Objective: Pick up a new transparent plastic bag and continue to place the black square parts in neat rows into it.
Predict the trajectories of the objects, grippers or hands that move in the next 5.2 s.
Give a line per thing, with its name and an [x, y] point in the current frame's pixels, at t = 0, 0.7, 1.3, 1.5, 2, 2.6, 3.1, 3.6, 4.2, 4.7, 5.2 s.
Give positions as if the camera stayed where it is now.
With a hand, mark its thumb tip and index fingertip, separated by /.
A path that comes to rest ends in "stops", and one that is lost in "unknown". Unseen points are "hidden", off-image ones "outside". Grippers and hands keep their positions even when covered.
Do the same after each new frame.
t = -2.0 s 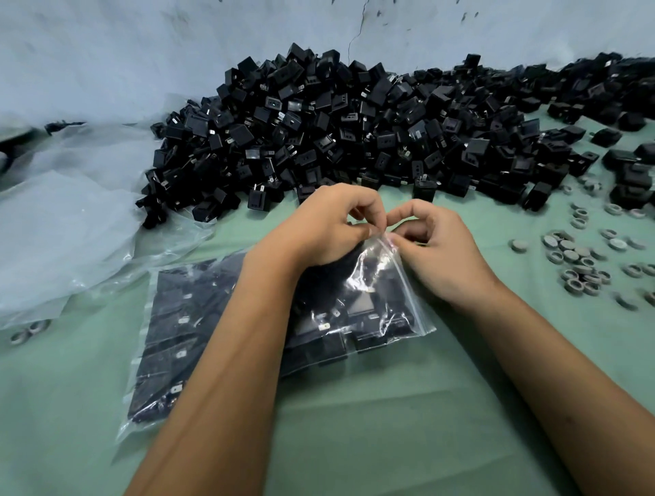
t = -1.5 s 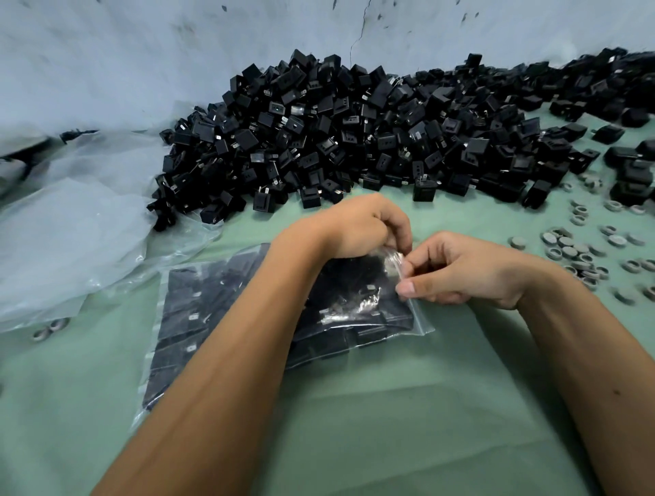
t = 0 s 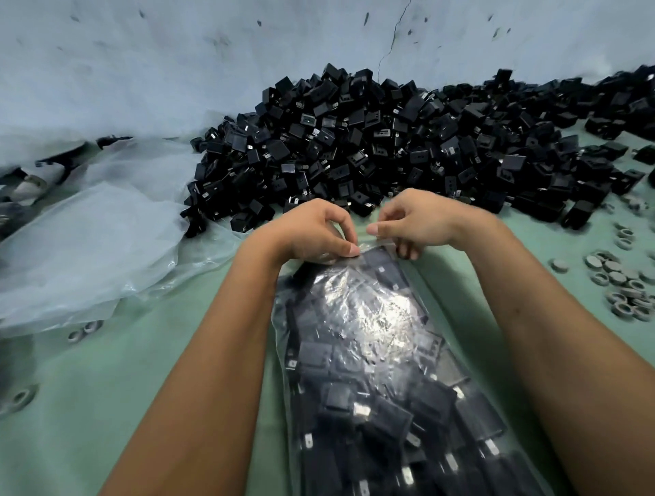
clear zip bag filled with black square parts: [384, 394] [376, 383] [378, 386] [377, 386] [379, 394] stops
left hand: [356, 254]/[350, 249] [375, 245]/[365, 253] [375, 246]/[363, 251] [371, 250]/[363, 250] [363, 257]/[360, 255] [377, 250]/[374, 257] [380, 247]/[370, 258] [366, 255]/[363, 263] [341, 263]/[339, 272] [333, 280]/[331, 266] [340, 267]/[340, 264]
right hand: [366, 230]/[383, 242] [383, 238]/[395, 253] [381, 238]/[390, 253] [379, 236]/[393, 255] [376, 249]/[387, 260] [378, 243]/[390, 258] [382, 249]/[388, 258] [380, 249]/[390, 259] [368, 249]/[385, 263] [362, 246]/[372, 259] [342, 257]/[355, 267]

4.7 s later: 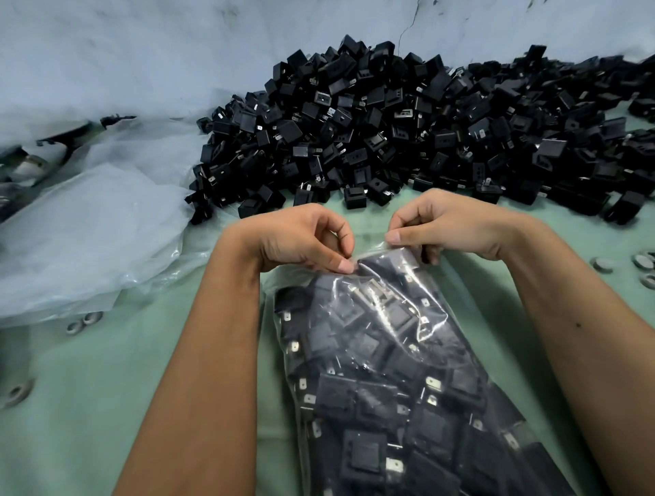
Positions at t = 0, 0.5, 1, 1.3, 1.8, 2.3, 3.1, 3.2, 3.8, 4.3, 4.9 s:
left hand: [349, 275]/[347, 258] [357, 260]/[356, 257] [352, 265]/[339, 261] [344, 265]/[331, 275] [357, 256]/[352, 251] [375, 265]/[366, 253] [374, 264]/[369, 249] [374, 264]/[371, 249] [406, 251]/[400, 259] [411, 248]/[405, 258] [419, 247]/[409, 255]
right hand: [382, 238]/[393, 252] [359, 249]/[374, 261] [363, 249]/[377, 259] [363, 251]/[375, 261] [362, 248]/[374, 258] [373, 245]/[371, 245] [385, 226]/[405, 253] [400, 234]/[427, 263] [411, 243]/[427, 257] [426, 250]/[426, 257] [428, 247]/[425, 256]

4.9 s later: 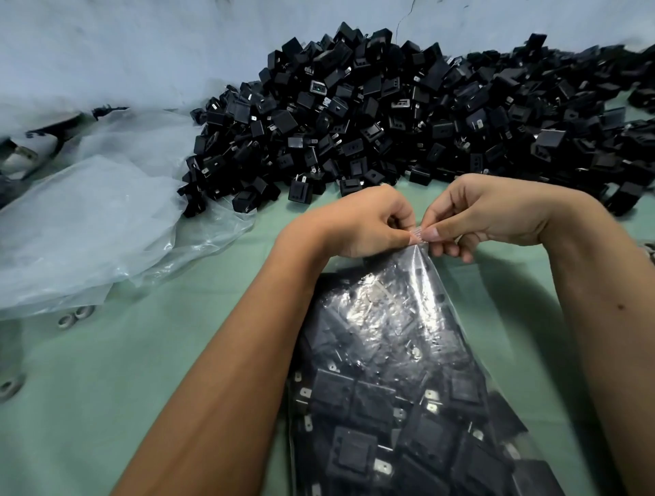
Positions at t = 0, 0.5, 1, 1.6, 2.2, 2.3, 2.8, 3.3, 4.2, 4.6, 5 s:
left hand: [415, 239]/[404, 247] [422, 235]/[409, 241] [407, 245]/[392, 252] [404, 244]/[388, 255] [397, 245]/[374, 259] [387, 247]/[378, 257] [373, 253]/[370, 259] [356, 261]/[353, 263] [377, 251]/[370, 260] [387, 250]/[382, 258] [392, 250]/[384, 255]
right hand: [424, 239]/[421, 248] [425, 237]/[425, 246] [426, 242]/[430, 250] [411, 241]/[421, 252] [400, 243]/[406, 253] [399, 243]/[405, 253] [395, 246]/[399, 254] [395, 244]/[407, 255] [378, 248]/[396, 259] [395, 244]/[404, 253] [402, 241]/[411, 253]

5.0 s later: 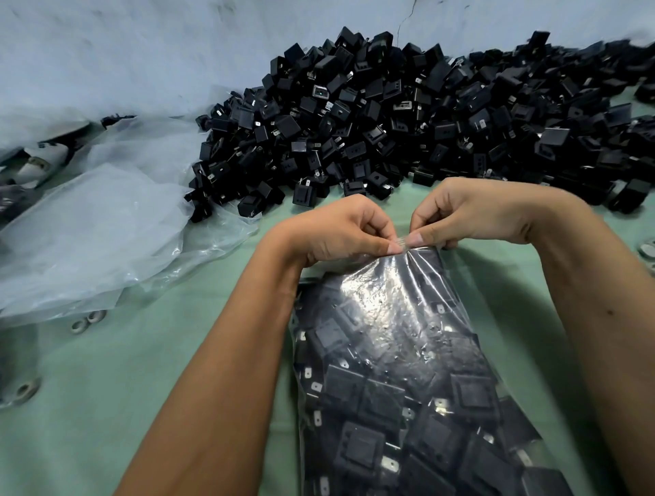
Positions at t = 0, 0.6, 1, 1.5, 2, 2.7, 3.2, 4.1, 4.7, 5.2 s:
clear zip bag filled with black square parts: [404, 397] [402, 394] [406, 394] [408, 391] [411, 390] [413, 388] [413, 386] [417, 379] stops
left hand: [396, 251]/[389, 257] [393, 251]/[388, 258] [389, 250]/[379, 260] [380, 255]/[371, 263] [380, 255]/[373, 263] [369, 254]/[366, 260] [358, 253]/[353, 261] [355, 249]/[353, 252] [346, 244]/[341, 248] [334, 242]/[329, 249]
right hand: [406, 242]/[415, 254] [416, 241]/[427, 250] [403, 237]/[412, 244] [395, 244]/[406, 254] [387, 248]/[397, 255] [373, 248]/[380, 254] [379, 246]/[387, 252] [359, 244]/[364, 250] [349, 239]/[362, 251] [350, 238]/[358, 248]

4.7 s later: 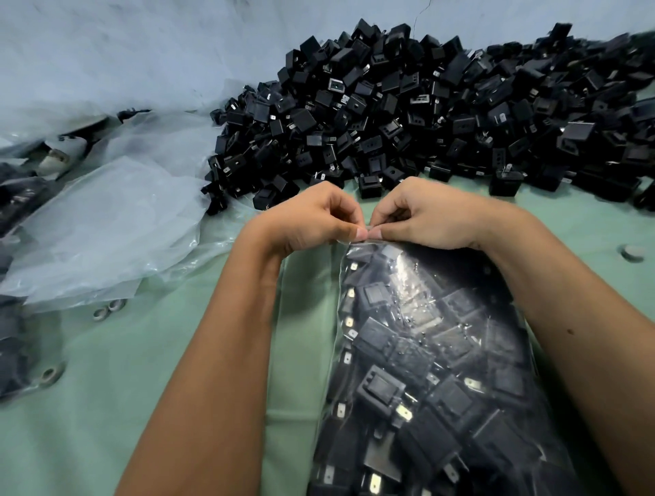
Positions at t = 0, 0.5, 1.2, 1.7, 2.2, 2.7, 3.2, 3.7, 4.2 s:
clear zip bag filled with black square parts: [433, 371] [431, 369] [433, 372] [429, 370] [425, 367] [423, 369] [420, 366] [414, 357] [420, 350]
left hand: [361, 238]/[357, 242] [350, 236]/[344, 243] [343, 249]/[340, 252] [362, 241]/[358, 244] [386, 239]/[381, 247] [384, 239]/[380, 249] [389, 236]/[383, 246] [388, 230]/[375, 245] [334, 247]/[325, 258]
right hand: [366, 233]/[379, 245] [366, 232]/[374, 242] [368, 240]/[387, 251] [389, 235]/[403, 241] [398, 231]/[415, 242] [423, 226]/[442, 244] [428, 224]/[442, 239] [421, 215]/[440, 228] [422, 212]/[447, 227]

